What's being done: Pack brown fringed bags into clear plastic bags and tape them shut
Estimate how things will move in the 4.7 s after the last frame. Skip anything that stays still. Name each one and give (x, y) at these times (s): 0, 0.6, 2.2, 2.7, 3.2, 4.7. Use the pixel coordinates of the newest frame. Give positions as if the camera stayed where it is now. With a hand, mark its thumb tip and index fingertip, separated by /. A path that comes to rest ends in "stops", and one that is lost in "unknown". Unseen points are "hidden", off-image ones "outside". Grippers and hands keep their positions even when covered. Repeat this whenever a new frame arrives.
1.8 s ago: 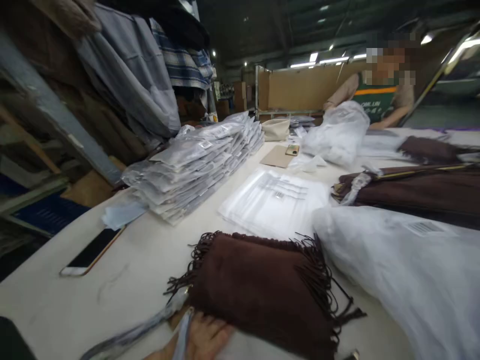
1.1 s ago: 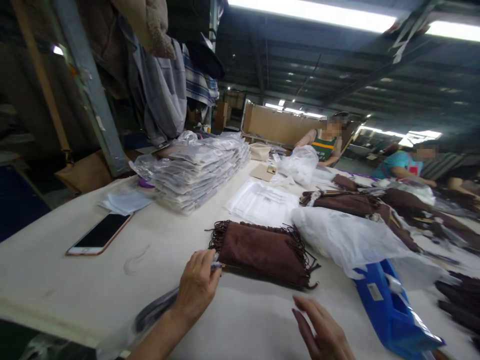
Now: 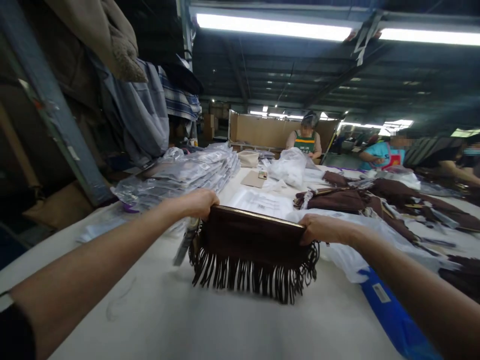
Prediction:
brown fringed bag: (253, 245) (236, 281) (239, 282) (231, 282) stops
left hand: (202, 215)/(209, 218) (196, 293)/(203, 286) (238, 315)/(262, 308) (250, 327)/(258, 319) (208, 281)/(210, 273) (200, 264)/(213, 258)
right hand: (306, 241)/(307, 246) (291, 312)/(275, 290) (292, 273)/(278, 261) (248, 281)/(253, 265) unknown

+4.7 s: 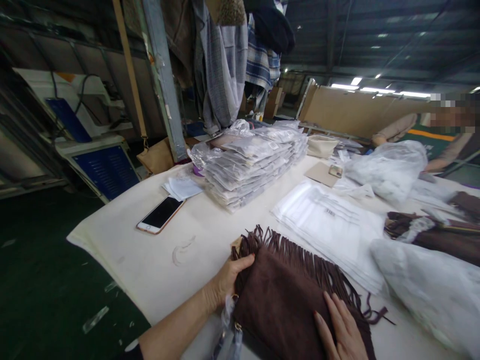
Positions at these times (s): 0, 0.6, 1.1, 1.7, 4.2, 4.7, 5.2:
brown fringed bag: (293, 305) (300, 311) (309, 321) (305, 299) (270, 300) (268, 305) (270, 317)
left hand: (257, 258)/(267, 253) outside/(310, 304) (254, 252)/(252, 253) (281, 240)/(283, 250) unknown

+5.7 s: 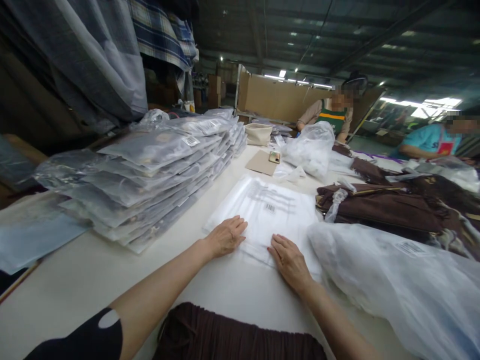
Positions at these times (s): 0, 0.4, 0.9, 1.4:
clear plastic bag with barcode: (266, 215) (264, 216) (266, 219) (263, 226)
left hand: (242, 237)/(247, 226) (252, 243)/(248, 237) (253, 242)/(251, 243) (262, 256)/(255, 254)
right hand: (269, 247)/(267, 243) (274, 240)/(275, 246) (276, 246)/(279, 253) (277, 253)/(284, 268)

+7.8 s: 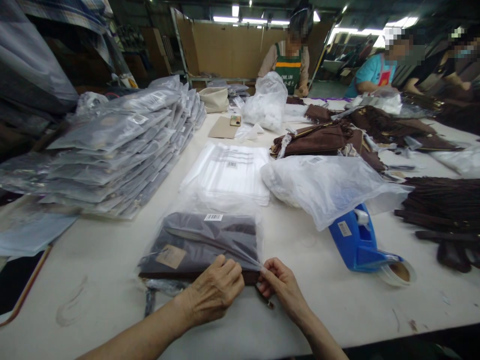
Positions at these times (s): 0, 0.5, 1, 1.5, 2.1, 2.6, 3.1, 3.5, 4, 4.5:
brown fringed bag: (203, 250) (202, 250) (202, 248) (200, 247) (200, 247) (208, 244) (206, 248) (196, 248) (197, 248) (211, 244)
left hand: (234, 284)/(238, 282) (232, 284)/(236, 281) (262, 291)/(258, 298) (254, 279)/(258, 286) (251, 287)/(252, 286) (245, 271)/(251, 262) (131, 270)/(134, 260) (149, 251)/(146, 257) (154, 251)/(156, 241) (148, 259)/(158, 259)
right hand: (260, 265)/(263, 274) (261, 266)/(263, 274) (260, 271)/(265, 276) (259, 269)/(263, 276) (262, 284)/(258, 290) unknown

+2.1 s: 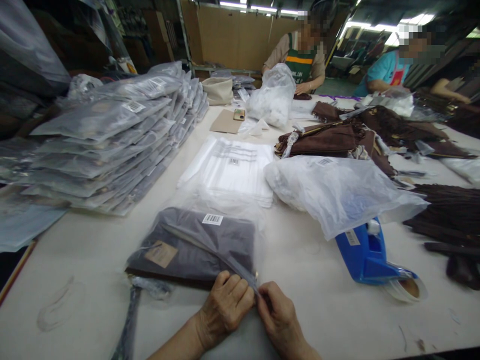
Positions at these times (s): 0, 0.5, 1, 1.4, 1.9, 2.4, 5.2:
brown fringed bag: (197, 250) (202, 249) (198, 255) (188, 255) (190, 255) (207, 249) (211, 212)
clear plastic bag with barcode: (203, 238) (212, 239) (208, 241) (201, 238) (207, 238) (206, 245) (209, 231)
left hand: (251, 298)/(252, 296) (245, 281)/(251, 270) (121, 273)/(125, 261) (142, 252)/(138, 259) (147, 253)/(150, 241) (141, 262)/(152, 261) (215, 241)/(224, 227)

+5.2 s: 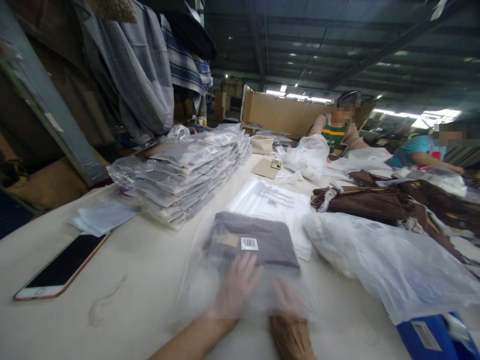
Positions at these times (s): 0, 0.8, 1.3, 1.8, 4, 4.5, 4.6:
brown fringed bag: (253, 248) (252, 248) (251, 250) (251, 252) (210, 285) (248, 300) (244, 293)
clear plastic bag with barcode: (247, 268) (241, 279) (243, 285) (240, 290) (213, 270) (250, 312) (246, 303)
left hand: (252, 282)/(263, 269) (263, 273)/(279, 270) (250, 298)/(265, 289) (148, 317)/(170, 308) (232, 182)/(239, 189) outside outside
right hand: (281, 305)/(269, 282) (253, 334)/(247, 325) unknown

